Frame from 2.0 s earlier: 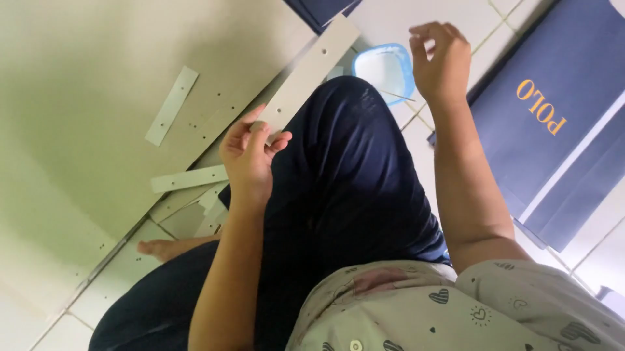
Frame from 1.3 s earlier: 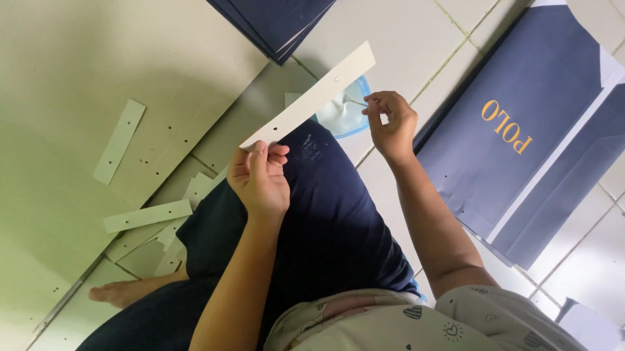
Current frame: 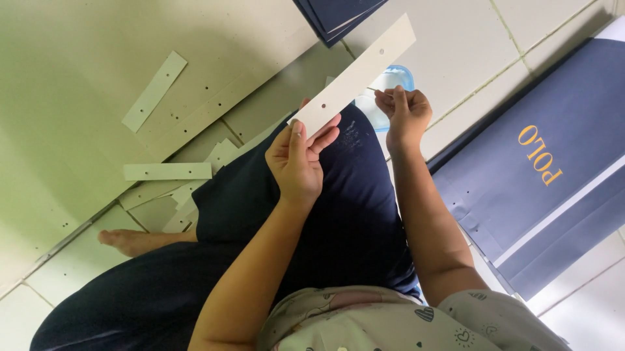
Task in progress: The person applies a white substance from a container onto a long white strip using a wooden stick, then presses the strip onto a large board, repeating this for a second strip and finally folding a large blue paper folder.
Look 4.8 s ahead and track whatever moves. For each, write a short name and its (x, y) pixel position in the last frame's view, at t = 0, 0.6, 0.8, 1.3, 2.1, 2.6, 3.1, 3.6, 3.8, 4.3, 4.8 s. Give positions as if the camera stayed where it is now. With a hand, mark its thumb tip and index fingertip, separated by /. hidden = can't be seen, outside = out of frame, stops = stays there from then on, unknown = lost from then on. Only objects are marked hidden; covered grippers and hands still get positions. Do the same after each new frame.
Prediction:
white cardboard strip with two holes: (354, 78) (342, 140) (343, 148) (342, 149) (341, 151) (345, 147) stops
wooden glue stick: (379, 92) (400, 137) (343, 177) (350, 161) (358, 151) (340, 190) (326, 183) (336, 190) (343, 182) (339, 179) (369, 169)
left hand: (299, 125)/(316, 112) (304, 174)/(313, 160) (303, 182)/(314, 169) (304, 180)/(316, 168) (302, 180)/(315, 168) (303, 177)/(310, 163) (303, 176)/(310, 162) (302, 178)/(309, 164) (303, 178)/(309, 163) (302, 177)/(309, 163) (302, 179)/(314, 167)
right hand: (399, 86)/(395, 101) (488, 109)/(480, 120) (384, 161)/(394, 169) (405, 129)/(401, 151) (426, 112)/(428, 122) (343, 211)/(368, 207) (318, 223)/(329, 217) (352, 221)/(359, 217) (359, 203)/(370, 204) (361, 189)/(356, 183) (409, 166)/(401, 164)

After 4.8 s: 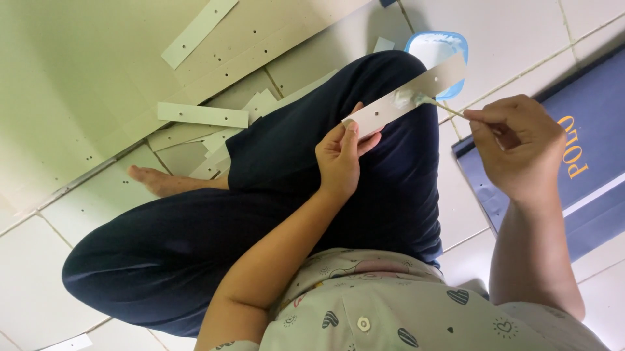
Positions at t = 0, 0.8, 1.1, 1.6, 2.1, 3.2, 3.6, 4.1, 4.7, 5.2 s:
wooden glue stick: (447, 109) (450, 92) (424, 94) (441, 91) (452, 82) (451, 86) (419, 101) (423, 106) (443, 86) (446, 79)
right hand: (477, 118)/(470, 114) (468, 97)/(468, 93) (443, 90)/(448, 88) (493, 74)/(480, 75) (503, 54)/(486, 70) (516, 53)/(486, 66) (474, 73)/(451, 83) (479, 87)/(455, 94) (482, 77)/(469, 77) (493, 75)/(465, 74)

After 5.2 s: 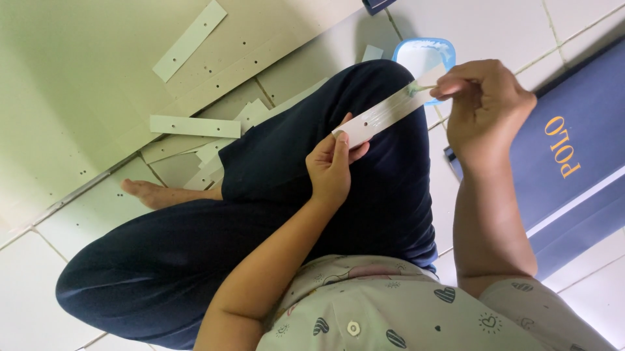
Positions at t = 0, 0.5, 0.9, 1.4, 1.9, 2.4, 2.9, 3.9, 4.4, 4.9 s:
wooden glue stick: (430, 88) (440, 77) (430, 86) (407, 105) (410, 114) (415, 113) (417, 95) (374, 130) (378, 120) (383, 123)
right hand: (475, 83)/(448, 83) (486, 58)/(466, 61) (474, 57)/(459, 73) (451, 76)/(437, 93) (456, 83)/(441, 98) (466, 80)/(448, 95) (470, 70)/(451, 84) (363, 166)/(371, 160) (367, 165)/(375, 155) (391, 150)/(390, 141)

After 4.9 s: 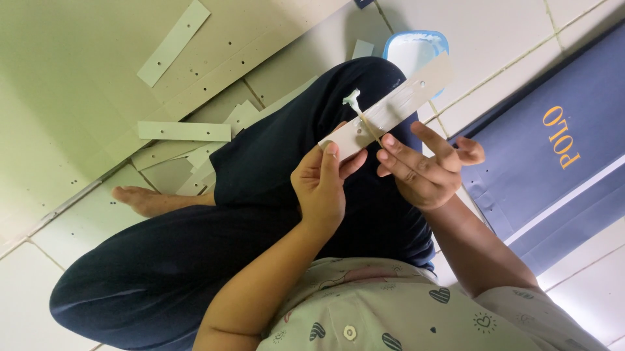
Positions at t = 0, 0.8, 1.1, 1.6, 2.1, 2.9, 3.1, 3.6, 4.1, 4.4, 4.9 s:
white cardboard strip with two holes: (391, 108) (384, 110) (384, 110) (385, 111) (387, 113) (384, 113) (382, 115) stops
wooden glue stick: (370, 128) (415, 119) (401, 122) (405, 121) (408, 118) (433, 86) (386, 114) (402, 95) (434, 77) (397, 110) (397, 118)
right hand: (379, 155)/(379, 146) (470, 124)/(457, 113) (436, 124)/(426, 112) (425, 120)/(417, 119) (453, 103)/(439, 95) (475, 59)/(465, 67) (422, 92)/(407, 93) (438, 62)/(429, 71) (476, 45)/(466, 58) (430, 71)/(423, 83) (426, 84)/(414, 92)

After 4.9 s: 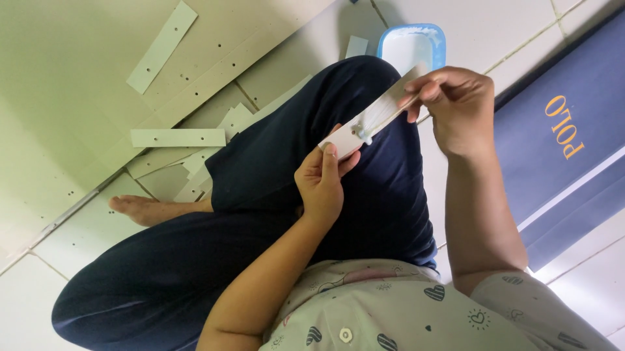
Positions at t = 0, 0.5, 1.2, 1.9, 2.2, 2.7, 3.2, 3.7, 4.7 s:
white cardboard strip with two holes: (375, 115) (378, 114) (380, 112) (380, 111) (379, 112) (377, 114) (380, 113) (379, 111) (363, 49)
wooden glue stick: (392, 117) (396, 116) (392, 122) (417, 94) (398, 102) (428, 77) (445, 72) (403, 109) (461, 60)
left hand: (332, 148)/(346, 138) (331, 148)/(338, 135) (331, 148)/(344, 138) (333, 147)/(345, 136) (333, 149)/(346, 138) (333, 147)/(346, 140) (332, 148)/(344, 138) (331, 148)/(344, 138) (312, 103)/(320, 91)
right hand: (420, 81)/(409, 89) (432, 82)/(418, 88) (421, 90)/(413, 98) (455, 63)/(449, 71) (430, 69)/(426, 89) (467, 47)/(458, 65) (494, 42)/(483, 63) (437, 76)/(432, 93) (488, 67)/(482, 68)

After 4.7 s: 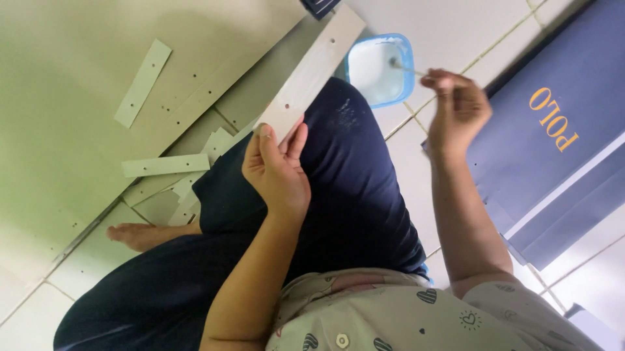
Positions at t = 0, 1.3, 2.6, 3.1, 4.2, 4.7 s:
white cardboard strip with two holes: (310, 74) (138, 99) (192, 108) stops
left hand: (267, 130)/(275, 117) (100, 144)/(120, 152) (160, 138)/(155, 139) (165, 136)/(157, 139) (167, 136)/(155, 143) (192, 141)/(168, 126)
right hand: (440, 76)/(436, 77) (189, 49)/(196, 56) (231, 77)/(222, 76) (233, 75)/(224, 74) (228, 76)/(220, 72) (204, 72)/(202, 80)

